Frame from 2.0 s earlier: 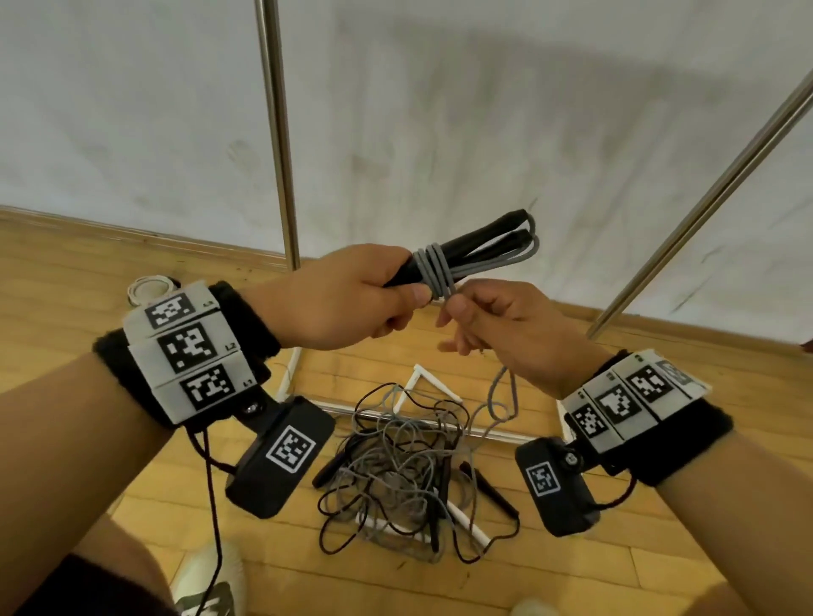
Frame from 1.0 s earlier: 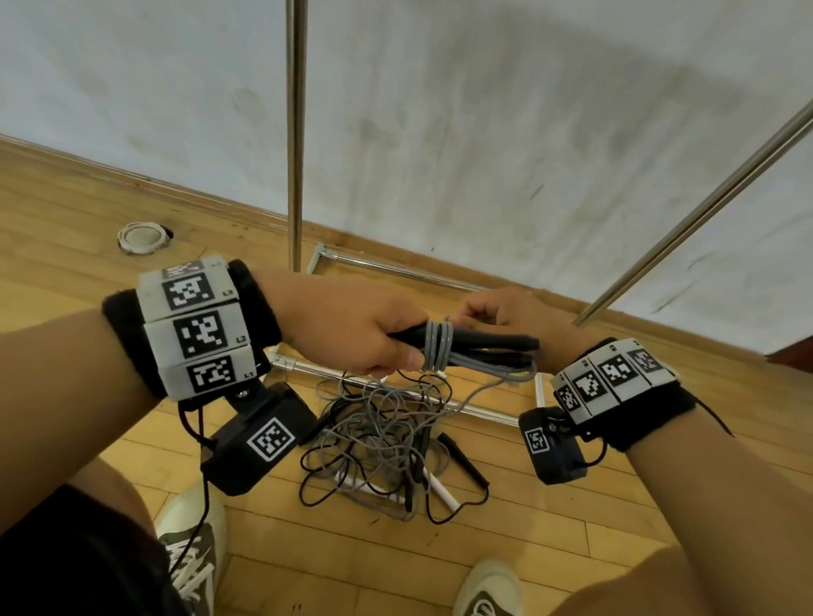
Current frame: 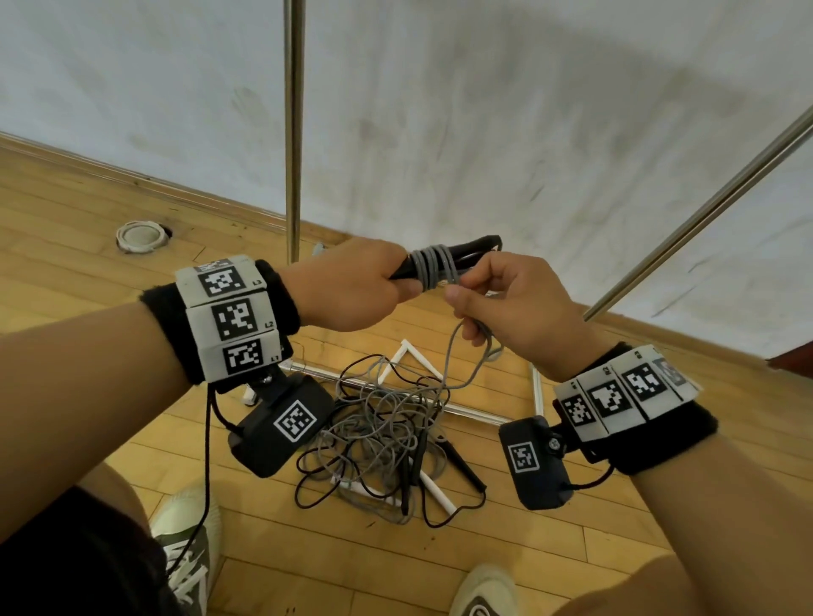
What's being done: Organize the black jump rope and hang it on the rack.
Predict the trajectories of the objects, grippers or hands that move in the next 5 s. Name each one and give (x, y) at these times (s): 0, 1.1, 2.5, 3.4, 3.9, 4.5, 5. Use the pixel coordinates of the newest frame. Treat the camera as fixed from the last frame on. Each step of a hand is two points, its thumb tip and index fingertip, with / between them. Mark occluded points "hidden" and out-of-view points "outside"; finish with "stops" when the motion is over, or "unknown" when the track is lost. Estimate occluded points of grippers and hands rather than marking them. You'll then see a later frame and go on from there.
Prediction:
black-handled jump rope with gray cord: (436, 263) (436, 352) (439, 273) (425, 326) (435, 235) (436, 224) (415, 221)
left hand: (422, 282)/(412, 295) (413, 363)/(397, 368) (412, 291)/(415, 302) (405, 336)/(389, 340) (413, 257)/(394, 267) (409, 245)/(396, 265) (396, 240)/(384, 256)
right hand: (444, 289)/(461, 289) (445, 331)/(463, 337) (447, 308)/(433, 323) (475, 281)/(471, 324) (466, 284)/(450, 280) (466, 292)/(442, 286) (485, 253)/(453, 287)

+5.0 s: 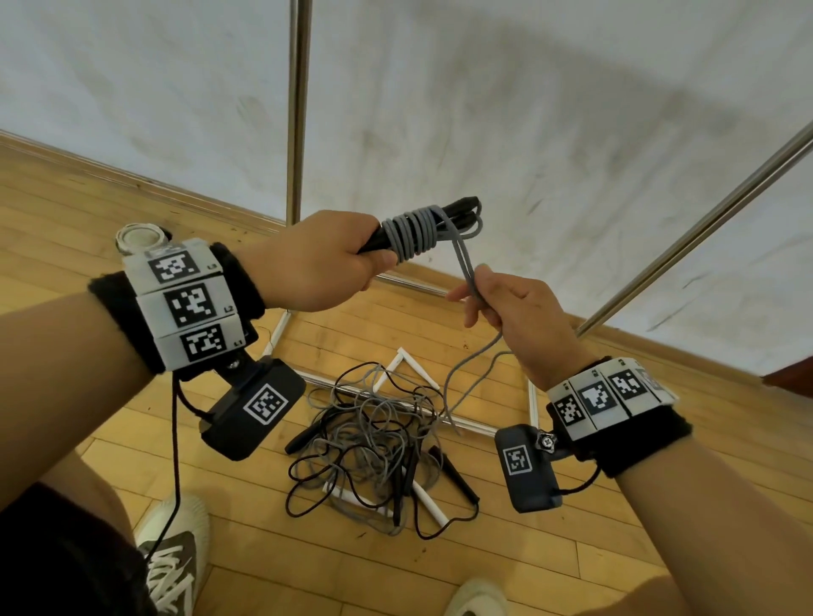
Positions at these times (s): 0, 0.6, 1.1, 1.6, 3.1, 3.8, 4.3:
black-handled jump rope with gray cord: (413, 232) (441, 267) (429, 363) (422, 302) (425, 344) (434, 267) (441, 338)
left hand: (393, 250)/(381, 266) (410, 288)/(407, 301) (399, 370)/(385, 376) (398, 311)/(382, 316) (398, 354)/(382, 360) (396, 286)/(393, 298) (400, 348)/(394, 359)
right hand: (481, 265)/(449, 298) (455, 311)/(440, 312) (456, 324)/(468, 343) (467, 317)/(462, 315) (475, 299)/(486, 321) (456, 311)/(441, 317) (461, 354)/(471, 362)

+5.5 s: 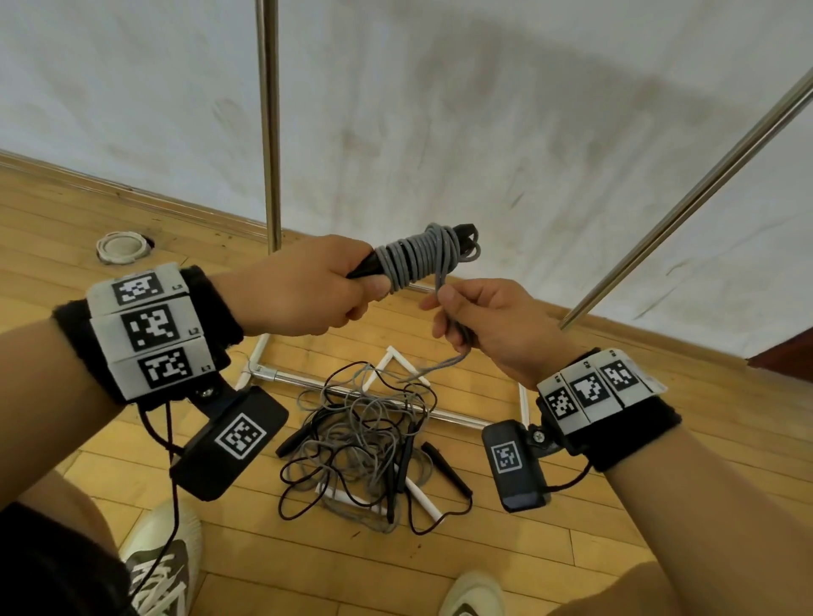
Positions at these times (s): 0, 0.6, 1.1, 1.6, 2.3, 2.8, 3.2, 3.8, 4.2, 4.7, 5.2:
black-handled jump rope with gray cord: (415, 255) (421, 313) (417, 365) (415, 255) (429, 262) (438, 356) (426, 372) (415, 274) (427, 247) (429, 274) (397, 315)
left hand: (384, 280)/(378, 295) (383, 327)/(377, 339) (389, 378)/(372, 378) (393, 279)/(384, 292) (392, 289)/(387, 305) (400, 370)/(383, 378) (396, 382)/(378, 380) (392, 296)/(380, 305) (399, 279)/(393, 295) (424, 276)/(400, 328) (419, 270)/(422, 305)
right hand: (441, 290)/(422, 307) (421, 341)/(419, 346) (437, 322)/(441, 328) (440, 278)/(445, 272) (435, 325)/(413, 310) (443, 352)/(436, 356) (435, 316)/(446, 332) (430, 299)/(423, 295) (431, 272)/(428, 306) (435, 299)/(438, 259) (390, 323)/(409, 293)

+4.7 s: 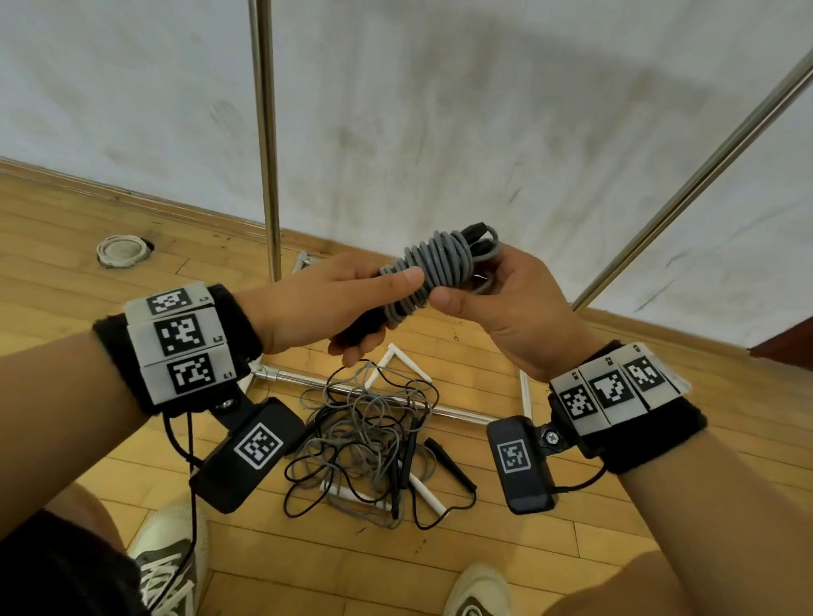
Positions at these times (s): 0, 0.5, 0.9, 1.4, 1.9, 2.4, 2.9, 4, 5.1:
black-handled jump rope with gray cord: (427, 269) (396, 310) (382, 302) (378, 295) (380, 293) (377, 302) (376, 297) (391, 296) (392, 298)
left hand: (422, 270)/(399, 324) (417, 265)/(421, 300) (417, 251)/(405, 287) (417, 255)/(404, 273) (415, 291)/(396, 292) (421, 319)/(412, 308) (419, 302)/(409, 299) (426, 295)/(404, 294) (411, 292)/(420, 299)
right hand: (433, 294)/(435, 254) (389, 318)/(407, 288) (411, 278)/(429, 276) (442, 271)/(442, 266) (422, 294)/(419, 280) (407, 299)/(421, 301) (415, 312)/(420, 286) (420, 280)/(418, 278) (429, 237)/(423, 238)

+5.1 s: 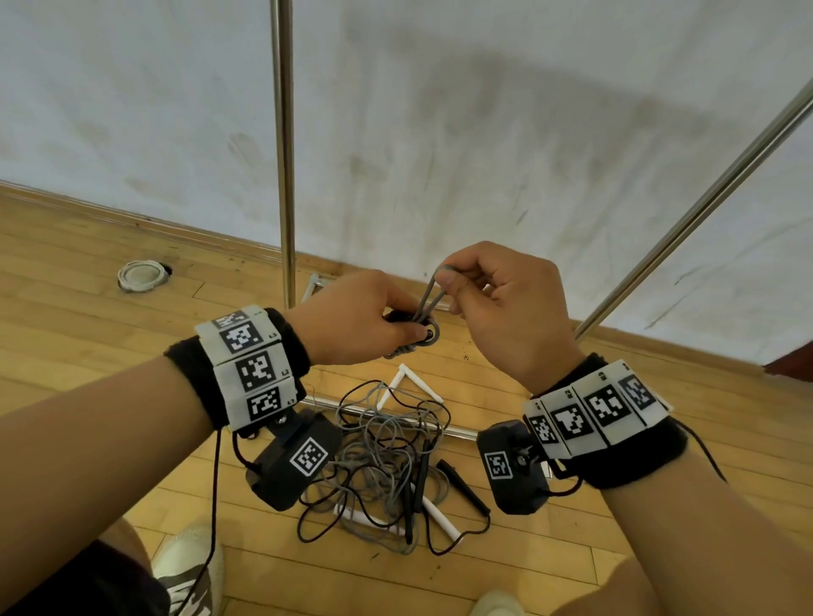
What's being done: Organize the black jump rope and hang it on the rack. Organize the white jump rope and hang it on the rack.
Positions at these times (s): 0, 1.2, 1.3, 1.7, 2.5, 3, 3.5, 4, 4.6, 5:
black-handled jump rope with gray cord: (410, 328) (415, 91) (419, 46) outside outside stops
white-handled jump rope with gray cord: (391, 389) (391, 389) (391, 389) (391, 389) (391, 389) (391, 389) (391, 389) (402, 394) (429, 363) (464, 318)
left hand: (429, 322)/(436, 328) outside outside outside (396, 167)/(391, 167) (389, 408)/(387, 404) (386, 404)/(374, 409) (380, 399)/(380, 396) (414, 357)/(390, 356) (443, 321)/(442, 333)
right hand: (446, 270)/(440, 272) outside outside outside (433, 154)/(441, 141) (415, 424)/(417, 418) (407, 400)/(408, 391) (412, 397)/(415, 389) (445, 367)/(442, 359) (500, 335)/(495, 318)

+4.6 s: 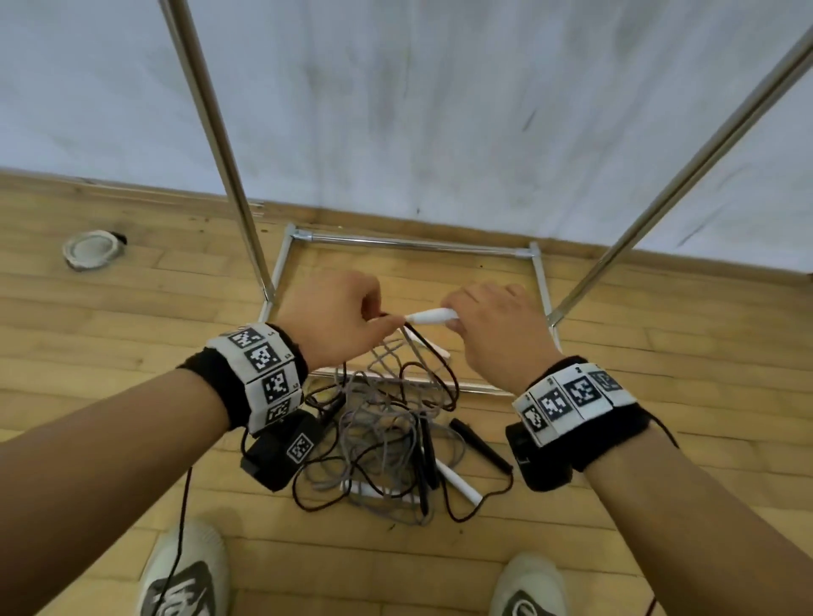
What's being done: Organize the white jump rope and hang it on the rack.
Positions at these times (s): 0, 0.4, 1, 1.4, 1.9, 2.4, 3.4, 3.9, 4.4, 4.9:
white-handled jump rope with gray cord: (428, 318) (472, 264) outside outside (438, 148) (575, 90) (489, 128) (519, 197) (472, 164) (567, 168)
left hand: (404, 316)/(373, 317) (433, 264)/(432, 284) (385, 254)/(400, 271) (333, 258)/(336, 300) (413, 152)/(425, 211) (373, 266)/(367, 298) (386, 285)/(391, 313) (385, 240)/(369, 275) (409, 258)/(402, 296) (360, 264)/(369, 292)
right hand: (447, 322)/(442, 312) (521, 276)/(511, 251) outside outside (448, 185)/(447, 163) (557, 119)/(567, 172) (481, 167)/(522, 203) (522, 230)/(513, 221) (458, 217)/(480, 243) (569, 199)/(574, 225)

